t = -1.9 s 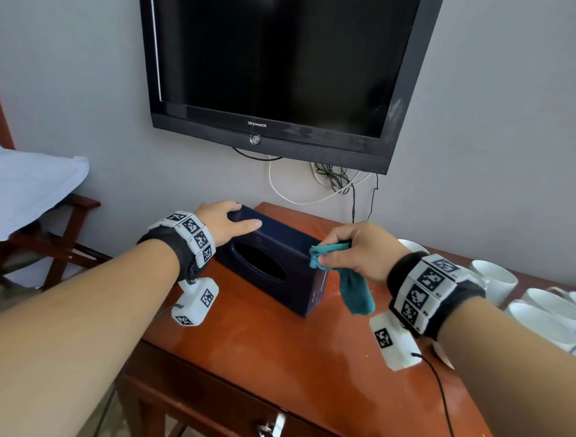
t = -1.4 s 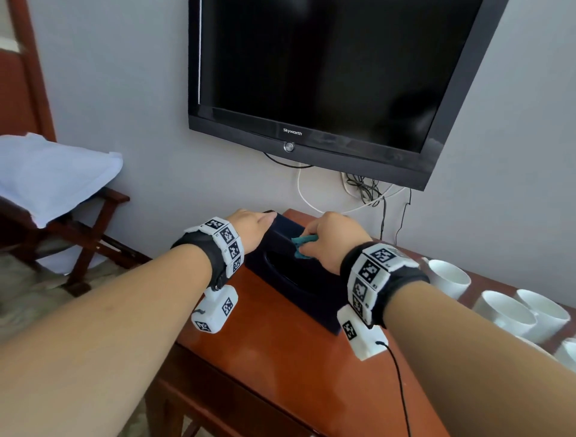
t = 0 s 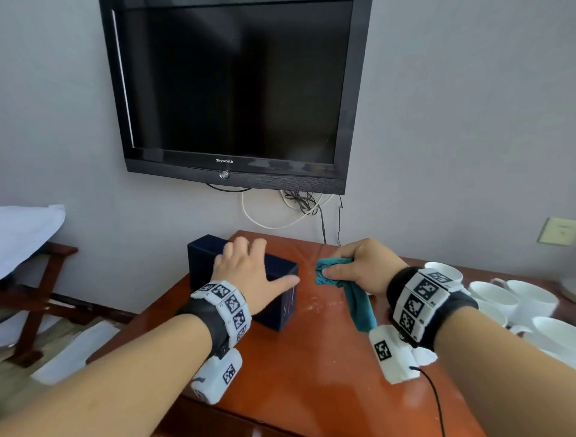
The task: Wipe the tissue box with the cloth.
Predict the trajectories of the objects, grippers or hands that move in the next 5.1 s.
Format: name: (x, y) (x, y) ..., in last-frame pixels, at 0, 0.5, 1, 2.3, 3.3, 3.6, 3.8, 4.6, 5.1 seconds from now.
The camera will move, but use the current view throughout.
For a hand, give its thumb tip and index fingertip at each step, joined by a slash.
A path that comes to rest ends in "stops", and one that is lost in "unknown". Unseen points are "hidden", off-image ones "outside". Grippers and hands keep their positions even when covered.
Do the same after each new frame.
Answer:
dark blue tissue box: (243, 278) (243, 281) (260, 249) (273, 242) (272, 242) (271, 242) (272, 244) (270, 250) (269, 249)
teal cloth: (351, 290) (348, 295) (358, 269) (314, 244) (305, 319) (313, 245) (307, 230) (285, 205) (296, 242)
left hand: (296, 274)/(264, 245) (278, 263)/(250, 245) (246, 200)/(251, 217) (247, 185)/(260, 205) (250, 187)/(262, 206) (248, 187)/(262, 210) (248, 193)/(266, 218) (246, 195)/(263, 218) (248, 188)/(265, 221)
right hand: (322, 271)/(324, 272) (321, 273)/(324, 274) (337, 242)/(340, 249) (320, 196)/(311, 200) (307, 311)/(305, 303) (311, 237)/(312, 237) (308, 223)/(303, 209) (296, 196)/(280, 183) (275, 219)/(270, 215)

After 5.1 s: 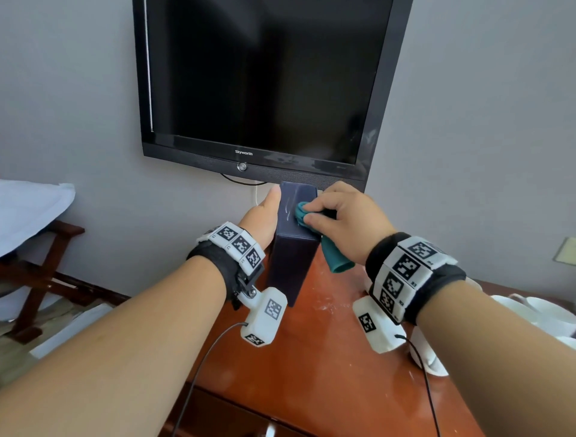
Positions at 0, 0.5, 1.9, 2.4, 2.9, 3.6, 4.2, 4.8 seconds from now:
dark blue tissue box: (293, 245) (293, 249) (295, 245) (306, 248) (291, 243) (298, 239) (287, 240) (288, 246)
teal cloth: (326, 240) (319, 230) (315, 210) (312, 218) (314, 242) (317, 209) (330, 241) (330, 218)
left hand: (278, 181)/(289, 216) (281, 197)/(289, 210) (282, 193)/(289, 197) (297, 210)/(298, 210) (278, 187)/(279, 198) (283, 192)/(290, 202) (275, 185)/(294, 210) (288, 183)/(286, 193)
right hand: (306, 214)/(301, 210) (302, 206)/(299, 201) (301, 179)/(296, 176) (294, 186)/(288, 183) (297, 211)/(287, 204) (302, 182)/(293, 176) (323, 214)/(317, 207) (328, 190)/(325, 177)

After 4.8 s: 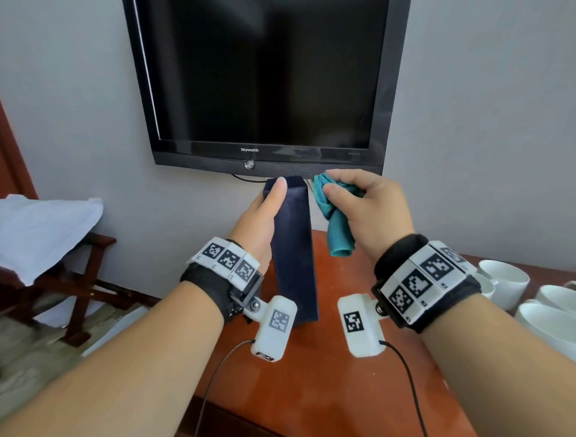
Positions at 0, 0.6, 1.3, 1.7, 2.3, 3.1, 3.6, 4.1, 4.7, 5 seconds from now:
dark blue tissue box: (293, 248) (308, 283) (285, 282) (281, 282) (298, 281) (303, 284) (301, 292) stops
teal cloth: (335, 214) (367, 238) (362, 276) (359, 279) (353, 288) (349, 296) (347, 296) (343, 307) (344, 321) (340, 299)
left hand: (285, 180)/(288, 190) (262, 199)/(291, 221) (231, 252)/(243, 259) (256, 243)/(252, 257) (268, 245)/(267, 252) (277, 265)/(283, 255) (280, 267)/(281, 256) (274, 287)/(272, 269) (276, 293)/(279, 269) (274, 289)/(274, 276)
right hand: (330, 183)/(326, 169) (359, 211)/(357, 208) (356, 253)/(355, 254) (358, 258)/(352, 256) (349, 265)/(342, 265) (341, 278)/(340, 275) (337, 279)/(339, 271) (326, 288)/(323, 283) (322, 300)/(316, 295) (322, 278)/(317, 273)

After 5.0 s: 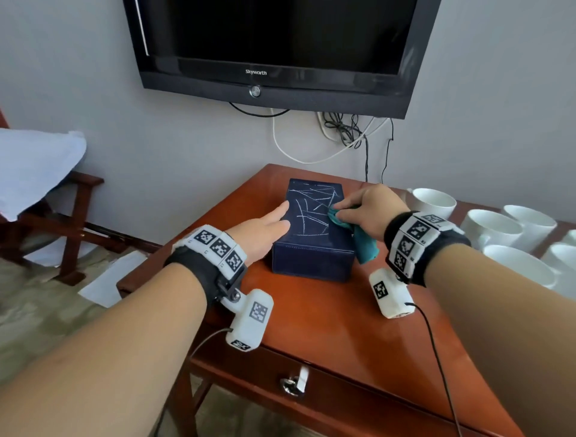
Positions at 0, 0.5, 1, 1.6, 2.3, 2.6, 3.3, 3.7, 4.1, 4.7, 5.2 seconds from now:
teal cloth: (357, 236) (360, 248) (350, 210) (348, 219) (358, 253) (351, 225) (328, 196) (324, 228) (325, 242) (319, 200) (313, 190)
right hand: (339, 213)/(334, 209) (338, 224)/(332, 217) (346, 196)/(334, 186) (347, 204)/(325, 196) (348, 232)/(319, 225) (344, 207)/(318, 203) (332, 192)/(313, 182) (339, 225)/(304, 215) (341, 235)/(304, 227) (327, 194)/(303, 190) (326, 189)/(301, 180)

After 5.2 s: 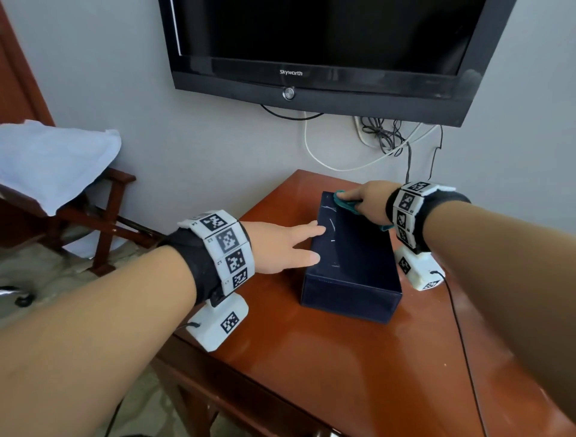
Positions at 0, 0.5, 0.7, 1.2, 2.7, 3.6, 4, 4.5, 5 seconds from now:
teal cloth: (349, 206) (349, 250) (352, 270) (347, 246) (336, 271) (333, 225) (336, 201) (344, 233) (376, 277)
left hand: (313, 257)/(322, 226) (312, 253)/(317, 223) (284, 272)/(299, 242) (316, 247)/(319, 222) (295, 237)/(295, 218) (317, 253)/(315, 221) (317, 245)/(314, 223) stops
right hand: (365, 206)/(336, 194) (371, 251)/(329, 237) (373, 271)/(331, 255) (363, 247)/(331, 235) (366, 273)/(315, 253) (344, 221)/(321, 207) (344, 196)/(321, 184) (365, 239)/(329, 219) (410, 275)/(365, 248)

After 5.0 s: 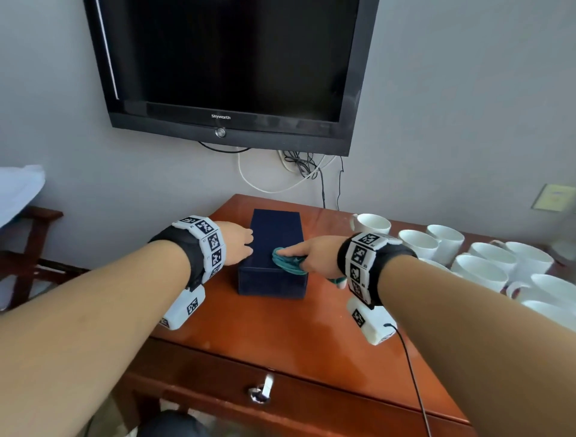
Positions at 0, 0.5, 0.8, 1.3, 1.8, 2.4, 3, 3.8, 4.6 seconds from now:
dark blue tissue box: (274, 253) (274, 253) (274, 253) (274, 253) (274, 253) (274, 253) (274, 253) (275, 252) (278, 238)
teal cloth: (291, 263) (292, 226) (291, 217) (291, 232) (295, 257) (290, 221) (272, 239) (315, 265) (353, 245)
left hand: (248, 245)/(246, 235) (254, 246)/(252, 233) (252, 245)/(249, 236) (251, 245)/(243, 237) (250, 246)/(249, 238) (249, 248)/(251, 236) (248, 249)/(251, 232) (266, 240)/(245, 250) (216, 239)/(263, 206)
right hand: (311, 257)/(282, 245) (309, 224)/(283, 210) (306, 217)/(280, 207) (309, 238)/(287, 219) (314, 259)/(287, 240) (309, 222)/(283, 212) (287, 239)/(261, 226) (313, 255)/(301, 243) (372, 237)/(364, 236)

